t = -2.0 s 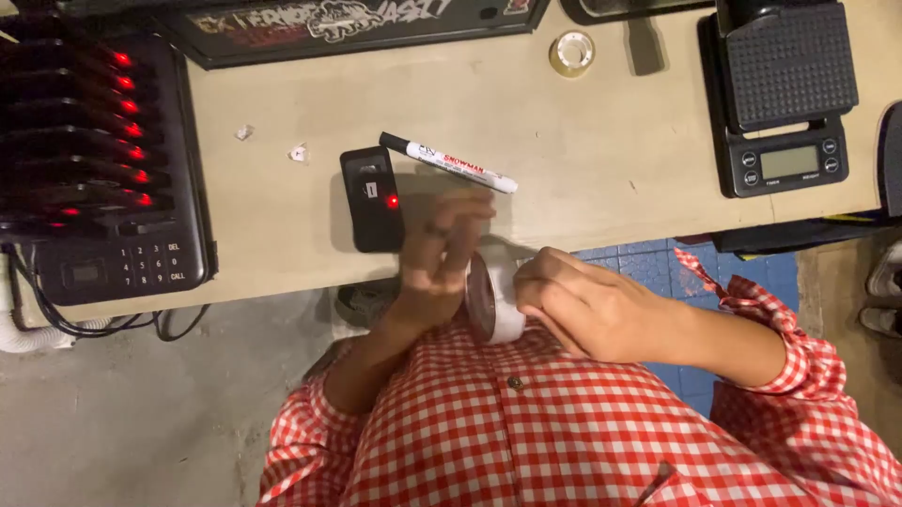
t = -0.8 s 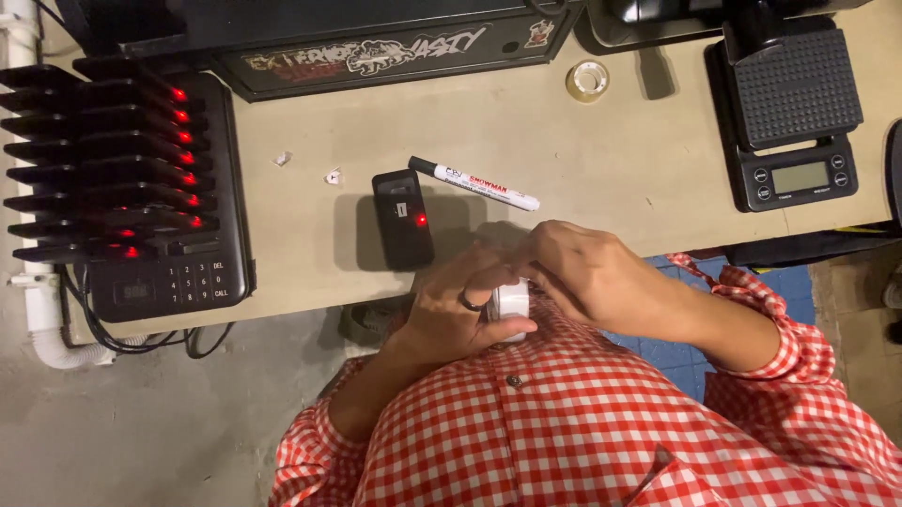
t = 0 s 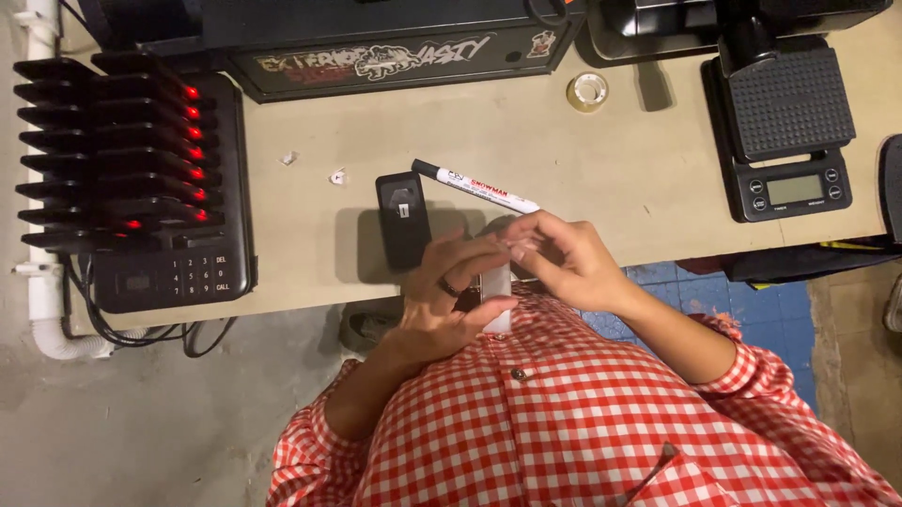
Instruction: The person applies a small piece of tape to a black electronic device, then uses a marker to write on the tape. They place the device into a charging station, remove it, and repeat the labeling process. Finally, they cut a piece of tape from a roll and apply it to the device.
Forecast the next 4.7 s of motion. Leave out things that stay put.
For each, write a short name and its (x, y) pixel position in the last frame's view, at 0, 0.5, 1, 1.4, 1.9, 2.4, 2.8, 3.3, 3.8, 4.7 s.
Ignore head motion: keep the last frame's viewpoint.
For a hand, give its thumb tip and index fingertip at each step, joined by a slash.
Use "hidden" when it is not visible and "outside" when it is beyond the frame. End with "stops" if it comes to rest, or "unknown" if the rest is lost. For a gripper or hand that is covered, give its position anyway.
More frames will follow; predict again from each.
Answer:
large clear tape roll: (490, 300) (478, 282) (470, 272) (479, 265) (498, 268) (502, 271) (505, 271) (506, 272) (508, 258) (494, 266)
black-handled scissors: (552, 7) (552, 7) (610, 135) (645, 212) (579, 229) (571, 230) (575, 231) (575, 229) (602, 153) (562, 141)
small piece of clear tape: hidden hidden hidden hidden hidden hidden hidden hidden (506, 193) (540, 166)
left hand: (521, 301)/(507, 256) (505, 290)/(486, 242) (489, 269)/(477, 221) (508, 269)/(480, 223) (523, 274)/(504, 228) (531, 271)/(513, 225) (530, 272)/(515, 223) (537, 274)/(516, 210) (538, 275)/(512, 186) (496, 277)/(479, 222)
right hand: (516, 255)/(504, 239) (577, 63)/(571, 62) unknown

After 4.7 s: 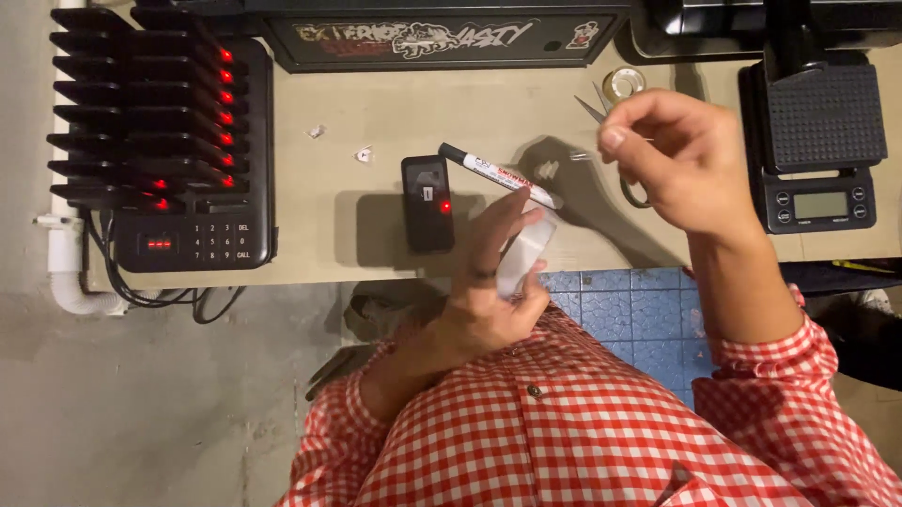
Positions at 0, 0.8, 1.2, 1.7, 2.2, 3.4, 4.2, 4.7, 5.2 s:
large clear tape roll: (524, 253) (315, 207) stops
small piece of clear tape: (582, 155) (425, 189) (418, 192) (444, 164) (427, 199) (425, 192) stops
left hand: (524, 265)/(518, 207) (397, 218)/(381, 189) (436, 228)/(408, 217) (395, 218)/(386, 220) (404, 213)/(393, 212) (436, 230)/(404, 221) (430, 231)/(424, 202) (429, 229)/(420, 196) (429, 229)/(417, 199)
right hand: (600, 135)/(604, 139) (434, 189)/(435, 189) (418, 190)/(419, 190) (438, 146)/(441, 151) (436, 195)/(433, 190) (422, 186)/(423, 188) (418, 185)/(424, 185) (422, 179)/(419, 164) (430, 193)/(422, 182)

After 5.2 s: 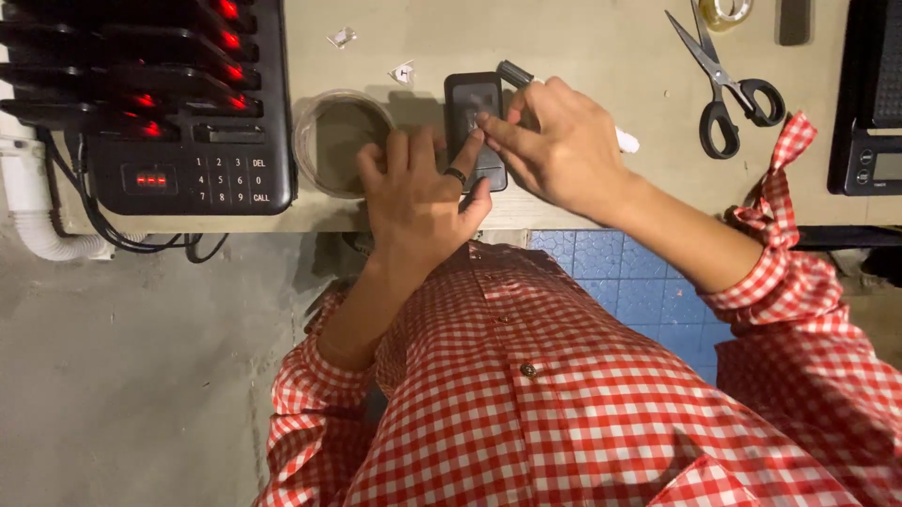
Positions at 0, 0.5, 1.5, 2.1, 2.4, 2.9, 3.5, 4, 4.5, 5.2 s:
black pager with white label: (475, 132) (475, 132) (479, 137) (476, 135) (479, 138) (484, 143) (505, 135) (501, 138) (501, 141) (505, 134)
small piece of clear tape: (478, 124) (477, 121) (480, 127) (480, 128) (479, 129) (491, 124) (504, 119) (503, 122) hidden hidden
left hand: (484, 175)/(475, 138) (483, 175)/(465, 144) (498, 199)/(468, 120) (501, 192)/(455, 127) (501, 194)/(459, 125) (501, 199)/(463, 137) (498, 204)/(489, 128) (510, 200)/(491, 143) (509, 197)/(487, 153) (524, 183)/(495, 150)
right hand: (492, 132)/(483, 118) (498, 143)/(487, 113) (501, 152)/(490, 123) (500, 157)/(478, 112) (499, 158)/(492, 109) (492, 166)/(477, 131) (504, 172)/(507, 138) (508, 168)/(496, 134) (501, 167)/(498, 122) (499, 165)/(497, 117)

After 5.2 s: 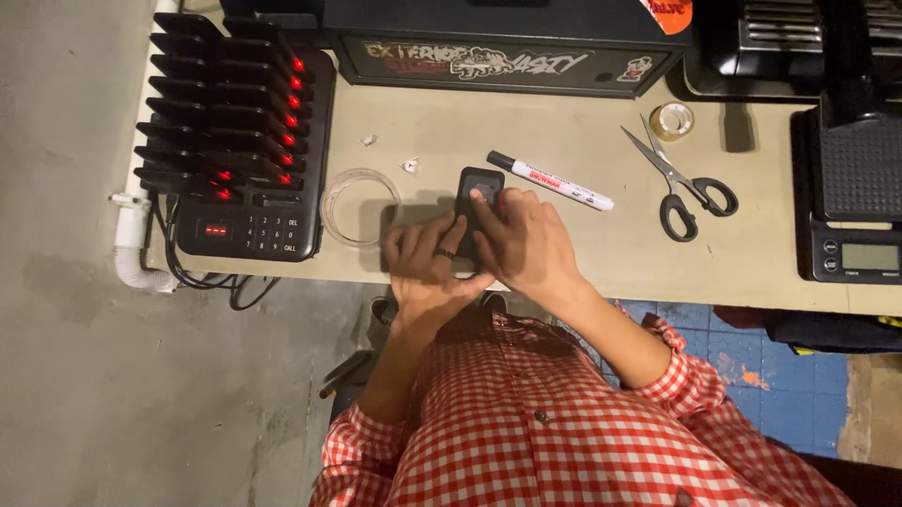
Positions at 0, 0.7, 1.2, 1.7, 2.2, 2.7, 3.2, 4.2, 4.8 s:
black pager with white label: (476, 211) (474, 214) (474, 218) (477, 216) (475, 215) (476, 217) (504, 244) (345, 304) (272, 281)
small piece of clear tape: hidden hidden (475, 208) (477, 206) (477, 205) (480, 205) (508, 233) hidden (273, 279)
left hand: (487, 248)/(463, 221) (497, 255)/(463, 225) (488, 256)/(464, 229) (485, 248)/(469, 209) (489, 259)/(467, 217) (496, 261)/(473, 208) (530, 314)/(471, 264) (337, 317)/(341, 241) (275, 309)/(296, 288)
right hand: (479, 238)/(476, 200) (477, 243)/(476, 214) (481, 247)/(470, 224) (485, 238)/(485, 204) (489, 241)/(474, 218) (500, 238)/(517, 191) (505, 240)/(518, 179) (360, 292)/(366, 258) (253, 285)/(272, 224)

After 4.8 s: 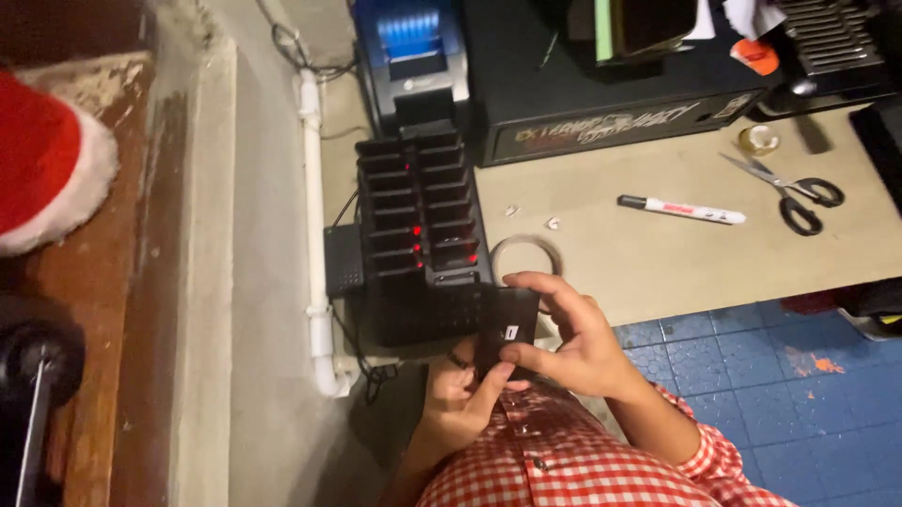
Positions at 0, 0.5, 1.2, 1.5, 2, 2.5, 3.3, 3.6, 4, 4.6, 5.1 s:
black pager with white label: (506, 335) (528, 323) (490, 251) (459, 264) stops
left hand: (512, 361)/(513, 340) (536, 354)/(535, 324) (466, 378)/(478, 376) (443, 385)/(449, 365) (447, 356)/(460, 345) (518, 206)/(435, 145) (540, 185)/(454, 120) (545, 190)/(458, 121) (536, 171)/(455, 112) (665, 274)/(664, 262) (609, 331)/(616, 338)
right hand: (507, 340)/(512, 280) (532, 320)/(534, 272) (502, 260)/(505, 228) (470, 264)/(461, 244) (484, 312)/(491, 261) (617, 288)/(634, 255) (672, 236)/(667, 217) (672, 239)/(669, 221) (689, 230)/(688, 213) (764, 219)/(771, 203) (751, 323)/(699, 316)

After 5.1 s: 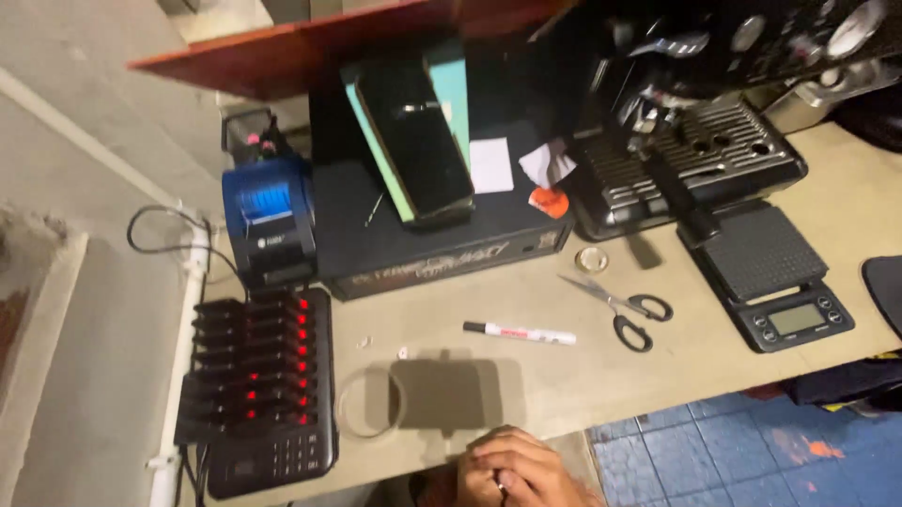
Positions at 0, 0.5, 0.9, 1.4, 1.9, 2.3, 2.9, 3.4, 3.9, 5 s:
large clear tape roll: (371, 401) (371, 401) (371, 401) (371, 401) (371, 401) (371, 401) (374, 416) (390, 430) (387, 405) (387, 405)
white marker with black cap: (520, 332) (520, 332) (506, 339) (511, 344) (509, 345) (509, 342) (501, 321) (479, 350) hidden hidden
crumpled white label scrap: (365, 341) (365, 341) (365, 341) (365, 341) (365, 341) (365, 341) (365, 341) (357, 342) (354, 319) hidden
white label scrap with mark: (403, 352) (403, 352) (403, 352) (403, 352) (403, 352) (403, 352) (403, 352) (381, 340) (360, 328) hidden
left hand: (493, 453)/(503, 459) (486, 446)/(484, 446) (410, 410)/(402, 393) (408, 421)/(402, 393) (414, 404)/(401, 390) (413, 407)/(400, 388) (406, 437)/(405, 435) (402, 472)/(412, 451) (338, 451)/(329, 437) (169, 413)/(175, 381)
right hand: (504, 474)/(478, 462) (532, 415)/(530, 402) (541, 363)/(528, 343) (536, 374)/(529, 350) (533, 374)/(527, 350) (535, 369)/(528, 348) (504, 358)/(494, 328) (349, 344)/(342, 339) (354, 320)/(343, 320) (216, 369)/(219, 367)

